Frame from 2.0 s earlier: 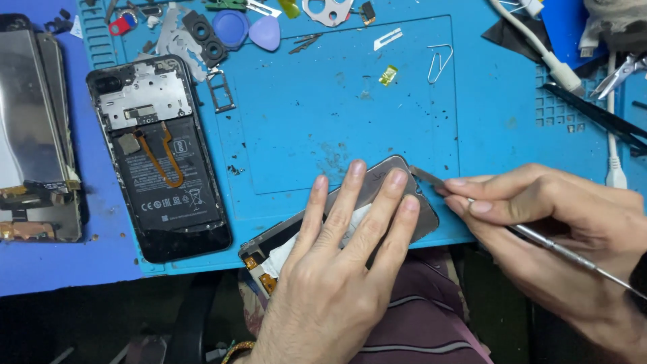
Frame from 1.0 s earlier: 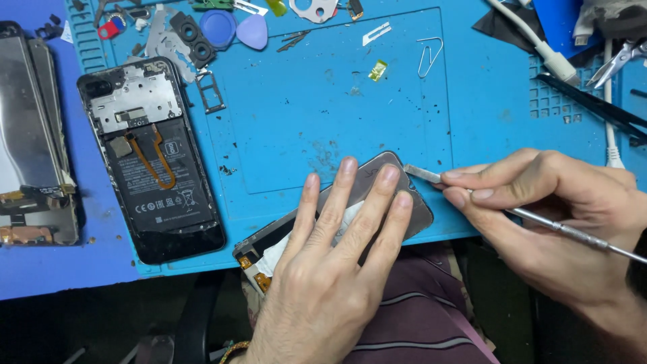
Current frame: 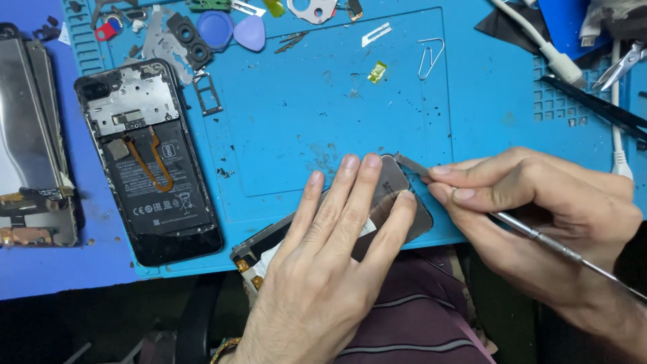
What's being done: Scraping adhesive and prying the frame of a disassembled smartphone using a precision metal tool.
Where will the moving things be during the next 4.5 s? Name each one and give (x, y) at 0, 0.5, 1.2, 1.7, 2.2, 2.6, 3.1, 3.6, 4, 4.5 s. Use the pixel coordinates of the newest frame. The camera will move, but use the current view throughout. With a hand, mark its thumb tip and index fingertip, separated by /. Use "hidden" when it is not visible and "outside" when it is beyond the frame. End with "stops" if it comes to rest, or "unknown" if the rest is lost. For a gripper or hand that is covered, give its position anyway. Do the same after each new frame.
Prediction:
metal precision scraper tool: (519, 226) (520, 225) (518, 227) (536, 228) (506, 250) (514, 213) (506, 224) (505, 219) (519, 228) (520, 221)
right hand: (427, 191)/(465, 214) (426, 195)/(459, 211) (432, 207)/(448, 209) (445, 188)/(486, 220) (438, 227)/(438, 213) (420, 183)/(457, 210) (417, 181)/(451, 215) (419, 184)/(451, 212) (425, 189)/(461, 215) (429, 188)/(467, 208)

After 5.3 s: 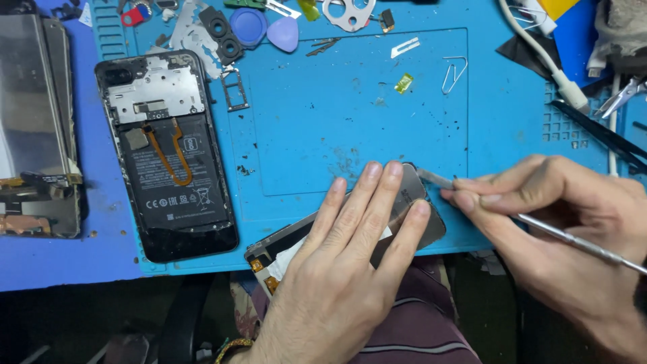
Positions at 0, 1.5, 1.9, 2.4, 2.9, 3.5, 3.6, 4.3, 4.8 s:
phone display panel with white tape: (345, 240) (345, 237) (349, 234) (349, 235) (367, 244) (358, 198) (361, 189) (341, 187) (346, 185)
metal precision scraper tool: (543, 226) (542, 194) (535, 191) (537, 194) (591, 187) (604, 166) (599, 169) (547, 208) (561, 211)
left hand: (399, 247)/(424, 208) (400, 244)/(425, 206) (400, 241)/(425, 204) (404, 246)/(429, 209) (435, 247)/(451, 222) (422, 265)/(446, 223) (414, 257)/(437, 216) (440, 220)/(431, 180) (433, 210)/(439, 182)
right hand: (450, 193)/(486, 219) (455, 185)/(494, 194) (450, 182)/(485, 190) (449, 183)/(488, 192) (509, 168)/(550, 171) (537, 149)/(566, 152) (529, 155)/(554, 162) (497, 189)/(512, 207) (488, 192)/(530, 208)

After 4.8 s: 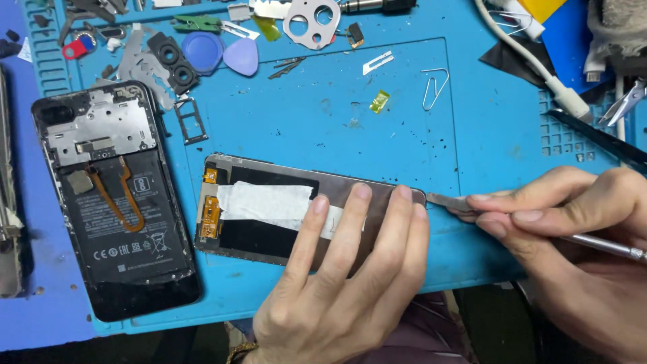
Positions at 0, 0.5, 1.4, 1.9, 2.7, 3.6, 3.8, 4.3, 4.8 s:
phone display panel with white tape: (310, 219) (317, 218) (323, 219) (322, 221) (318, 218) (319, 218) (323, 222) (339, 211) (339, 201)
metal precision scraper tool: (571, 238) (563, 195) (570, 198) (578, 204) (571, 201) (584, 196) (586, 195) (600, 204) (600, 188)
left hand: (414, 247)/(420, 210) (412, 240)/(424, 208) (421, 240)/(430, 210) (421, 240)/(429, 210) (417, 243)/(425, 208) (422, 239)/(430, 210) (427, 244)/(437, 216) (429, 249)/(439, 203) (428, 221)/(440, 197)
right hand: (482, 216)/(533, 234) (476, 192)/(513, 196) (475, 188)/(539, 203) (481, 198)/(547, 211) (476, 182)/(520, 214) (476, 183)/(544, 201) (477, 186)/(542, 202) (493, 194)/(554, 206) (495, 188)/(557, 192)

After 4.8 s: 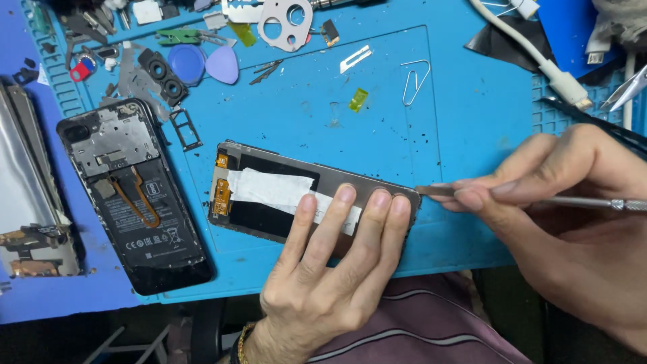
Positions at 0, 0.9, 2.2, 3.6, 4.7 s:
phone display panel with white tape: (312, 207) (304, 206) (299, 210) stops
metal precision scraper tool: (554, 199) (550, 180) (559, 183) (564, 208) (558, 206)
left hand: (394, 224)/(405, 202) (394, 223)/(396, 203) (390, 229)/(389, 207) (387, 233)/(389, 209) (383, 240)/(391, 208)
right hand: (460, 193)/(513, 201) (465, 178)/(520, 179) (470, 173)/(508, 180) (472, 177)/(477, 204) (468, 178)/(519, 200)

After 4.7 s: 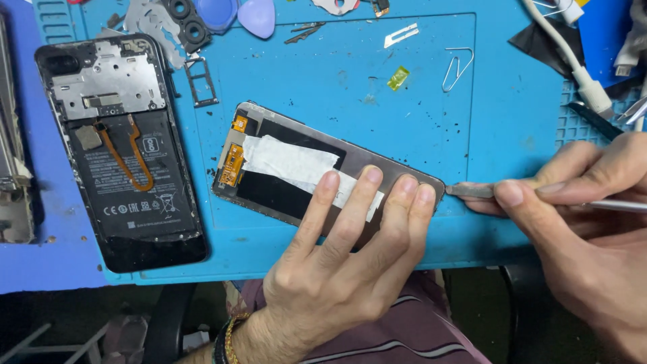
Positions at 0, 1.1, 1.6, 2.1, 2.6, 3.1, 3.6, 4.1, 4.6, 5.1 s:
metal precision scraper tool: (590, 203) (592, 199) (588, 196) (583, 184) (576, 196) (585, 192) (568, 178) (585, 183) (588, 180) (591, 188)
right hand: (496, 172)/(551, 196) (493, 172)/(549, 198) (493, 170)/(536, 203) (486, 168)/(548, 182) (481, 167)/(512, 202) (491, 170)/(543, 181) (481, 169)/(539, 175) (493, 171)/(549, 175) (488, 166)/(533, 183) (495, 177)/(561, 182)

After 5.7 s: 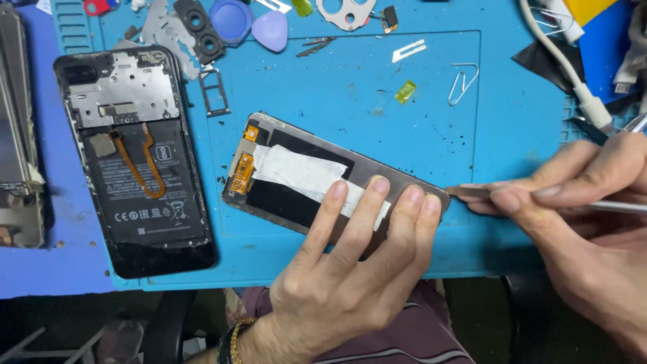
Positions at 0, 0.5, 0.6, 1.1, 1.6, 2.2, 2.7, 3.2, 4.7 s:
metal precision scraper tool: (590, 204) (578, 199) (572, 196) (567, 190) (568, 180) (556, 179) (546, 177) (555, 167) (553, 178)
right hand: (491, 183)/(551, 194) (478, 180)/(538, 195) (475, 181)/(532, 192) (466, 176)/(528, 184) (470, 177)/(533, 178) (460, 175)/(519, 175) (454, 171)/(514, 174) (456, 170)/(513, 169) (451, 166)/(498, 185)

